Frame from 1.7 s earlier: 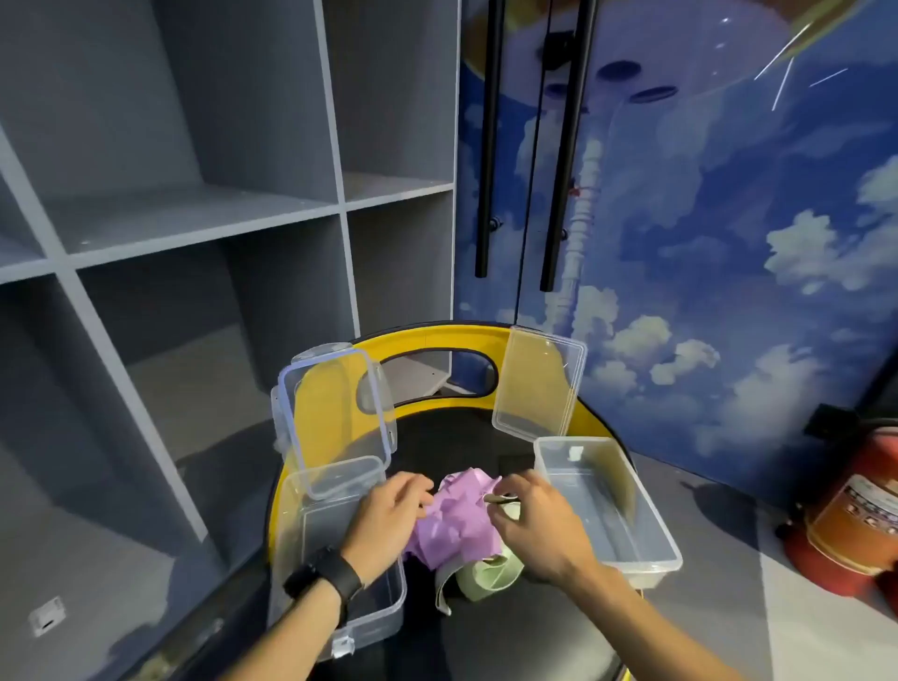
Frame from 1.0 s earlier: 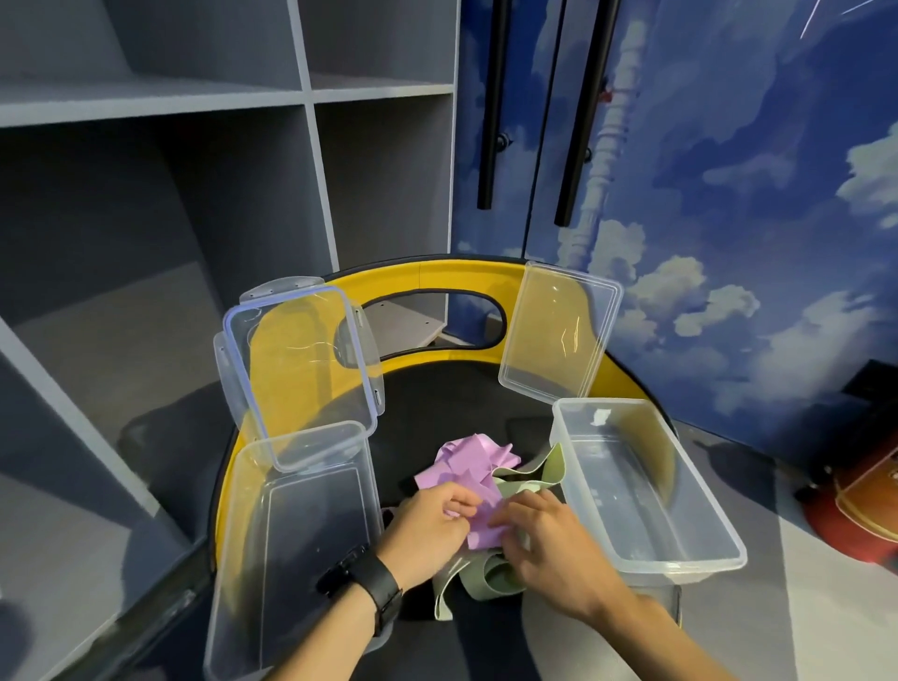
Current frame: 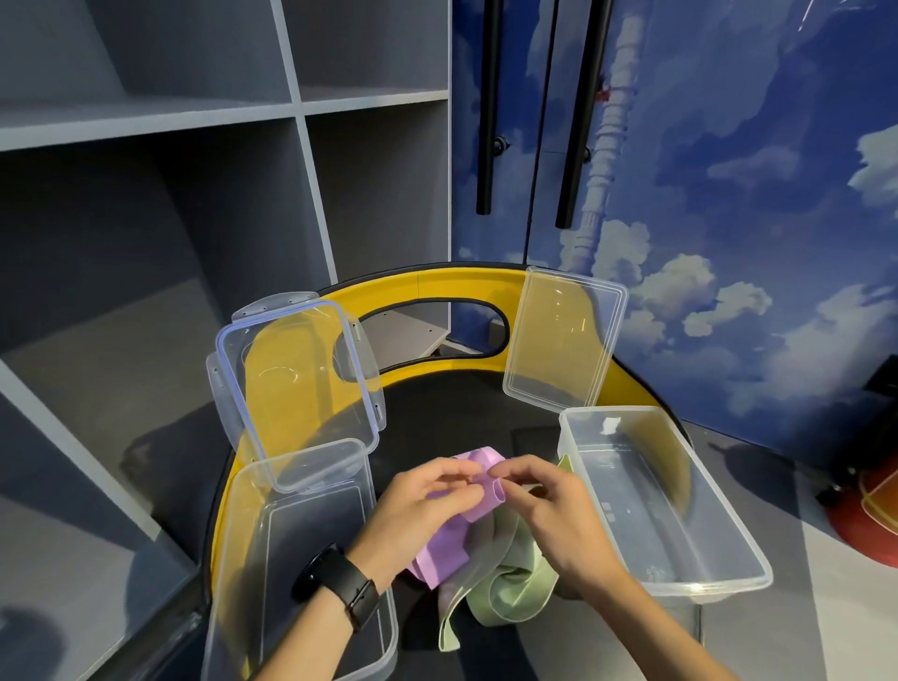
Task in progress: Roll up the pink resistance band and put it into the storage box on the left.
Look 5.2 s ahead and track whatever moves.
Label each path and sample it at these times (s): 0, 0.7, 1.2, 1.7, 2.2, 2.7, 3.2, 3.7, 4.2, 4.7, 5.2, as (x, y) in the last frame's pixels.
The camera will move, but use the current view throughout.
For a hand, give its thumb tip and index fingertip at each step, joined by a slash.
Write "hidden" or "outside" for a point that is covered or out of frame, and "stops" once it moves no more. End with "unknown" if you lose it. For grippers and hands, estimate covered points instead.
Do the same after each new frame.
pink resistance band: (480, 494) (472, 404) (464, 315) (444, 284) (462, 343) (490, 360) (458, 410) (474, 497) (453, 537) (454, 524) (461, 508)
left hand: (479, 490)/(484, 469) (463, 337)/(476, 330) (450, 152)/(465, 140) (378, 112)/(380, 96) (350, 362)/(349, 341) (412, 337)/(418, 317) (457, 281)/(473, 268) (454, 402)/(465, 390) (442, 468)/(456, 452) (448, 447)/(460, 437) (454, 446)/(468, 410)
right hand: (498, 484)/(485, 482) (474, 457)/(466, 438) (456, 438)/(442, 425) (494, 411)/(483, 407) (549, 279)/(535, 271) (472, 258)/(460, 263) (470, 298)/(455, 312) (488, 403)/(483, 394) (484, 463)/(470, 458) (479, 450)/(469, 440) (485, 442)/(480, 431)

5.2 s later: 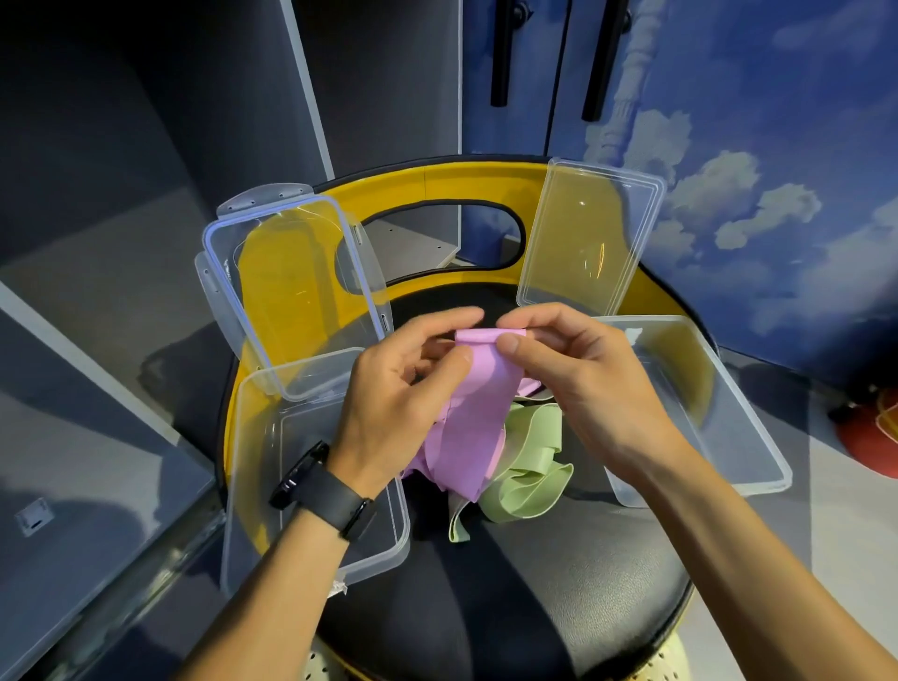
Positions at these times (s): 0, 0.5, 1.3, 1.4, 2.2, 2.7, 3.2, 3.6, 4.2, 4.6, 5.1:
pink resistance band: (474, 407) (472, 406) (478, 389) (481, 387) (476, 378) (477, 377) (469, 387) (488, 386) (485, 382) (499, 385) (483, 375)
left hand: (467, 344)/(483, 303) (461, 339)/(474, 322) (461, 335)/(464, 302) (455, 330)/(457, 299) (461, 321)/(459, 296) (460, 339)/(468, 305) (457, 334)/(462, 302) (460, 330)/(463, 301) (465, 344)/(468, 310) (475, 347)/(475, 308) (466, 348)/(471, 318)
right hand: (501, 341)/(496, 328) (493, 346)/(491, 318) (503, 334)/(498, 320) (505, 333)/(501, 320) (505, 330)/(498, 312) (506, 327)/(497, 313) (506, 333)/(498, 309) (505, 337)/(499, 317) (515, 335)/(503, 317) (514, 335)/(503, 320) (510, 339)/(498, 331)

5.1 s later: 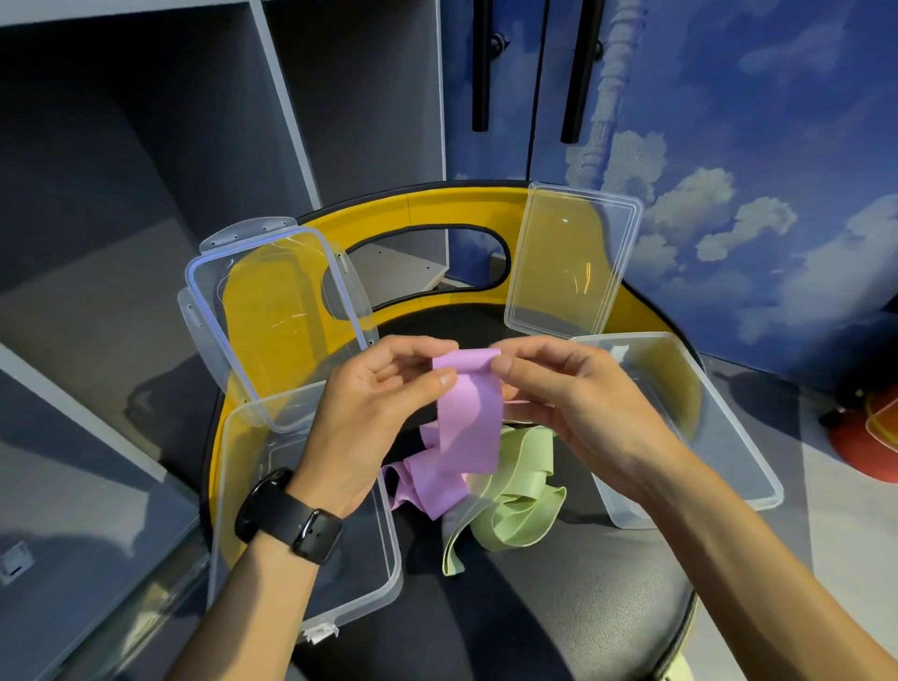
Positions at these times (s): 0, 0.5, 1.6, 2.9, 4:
left hand: (450, 378)/(454, 348) (458, 376)/(451, 338) (450, 377)/(455, 344) (448, 391)/(459, 368) (463, 429)/(468, 399)
right hand: (493, 368)/(482, 358) (495, 373)/(494, 352) (497, 374)/(492, 344) (491, 393)/(490, 367) (472, 427)/(468, 397)

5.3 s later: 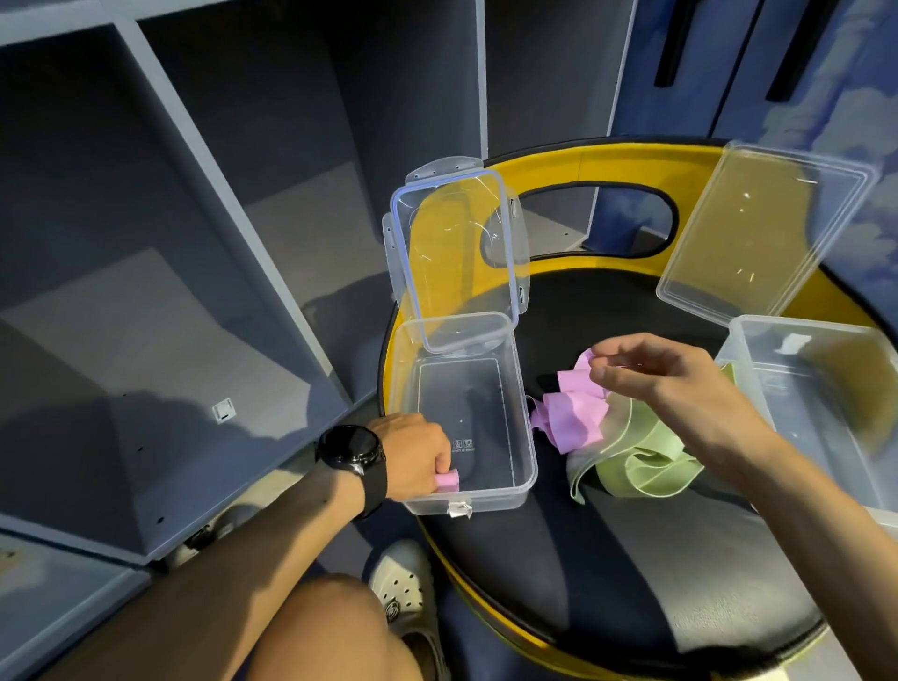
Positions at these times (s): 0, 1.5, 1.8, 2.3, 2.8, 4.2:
pink resistance band: (445, 482) (467, 476) stops
pink resistance band: (568, 420) (568, 420) (568, 420) (573, 413) (642, 320) (638, 280)
left hand: (454, 464)/(445, 468) (553, 360)/(539, 366) (584, 380)/(586, 382) (567, 384)/(564, 393) (660, 259)/(671, 250) (576, 179)/(591, 146)
right hand: (593, 369)/(589, 356) (610, 365)/(608, 356) (615, 374)/(614, 364) (620, 378)/(615, 365) (603, 375)/(601, 338) (656, 310)/(646, 313)

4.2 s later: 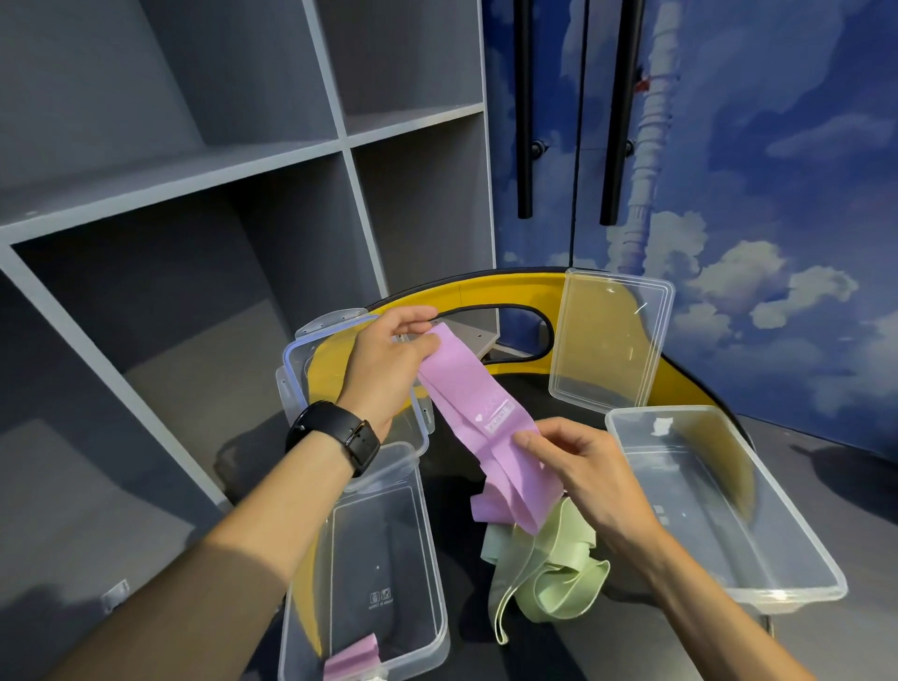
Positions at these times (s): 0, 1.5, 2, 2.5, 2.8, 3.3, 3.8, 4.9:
pink resistance band: (487, 420) (506, 391) (517, 354) (489, 307) (487, 306) (495, 344) (534, 421) (510, 445)
left hand: (430, 334)/(436, 306) (496, 307)/(502, 311) (499, 218)/(507, 217) (421, 155)/(435, 151) (402, 162)/(417, 157) (355, 270)/(359, 241) (443, 498)/(459, 478) (486, 325)/(496, 316)
right hand: (517, 436)/(509, 441) (502, 425)/(510, 363) (504, 406)/(490, 410) (508, 439)/(502, 437) (531, 432)/(525, 429) (615, 355)/(605, 355) (571, 311)/(557, 297) (499, 326)/(482, 326)

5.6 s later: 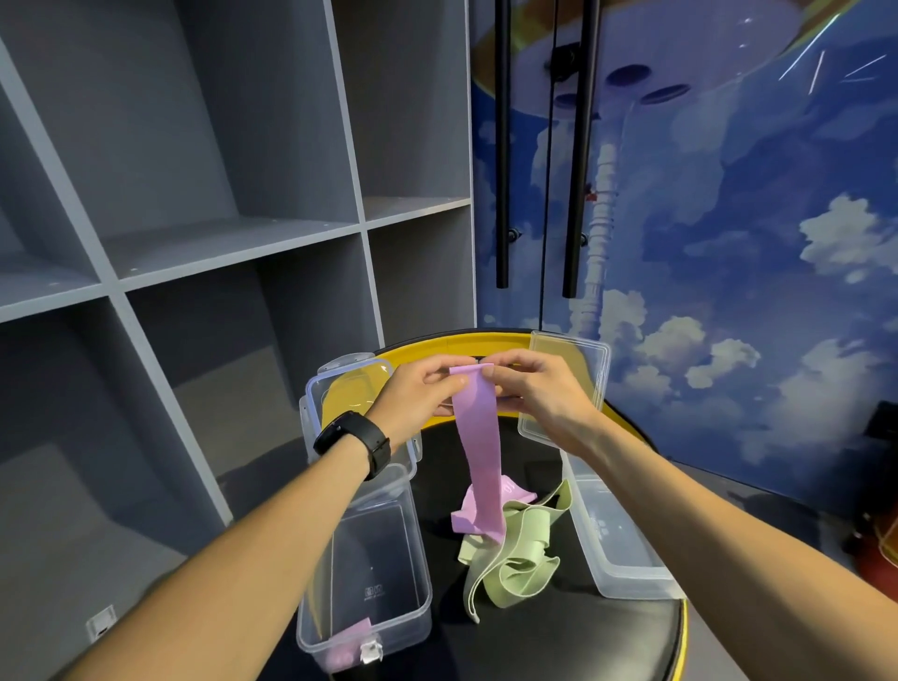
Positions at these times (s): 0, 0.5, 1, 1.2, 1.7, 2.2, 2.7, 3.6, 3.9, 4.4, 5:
pink resistance band: (480, 449) (473, 472) (473, 475) (473, 479) (468, 498) (474, 501) (473, 503) (473, 493) (470, 495) (472, 490) (465, 493)
left hand: (463, 373)/(478, 357) (457, 384)/(476, 378) (458, 398)/(477, 383) (463, 397)/(470, 379) (462, 451)/(467, 439) (469, 467)/(472, 451) (466, 470)/(473, 459) (467, 473)/(465, 444) (459, 466)/(461, 449) (457, 456)/(457, 437) (459, 465)/(459, 452)
right hand: (484, 366)/(476, 368) (480, 385)/(475, 383) (478, 389)/(474, 389) (479, 398)/(476, 396) (477, 455)/(473, 449) (481, 464)/(478, 460) (483, 469)/(476, 468) (487, 461)/(478, 452) (486, 462)/(480, 447) (492, 453)/(486, 440) (482, 462)/(478, 442)

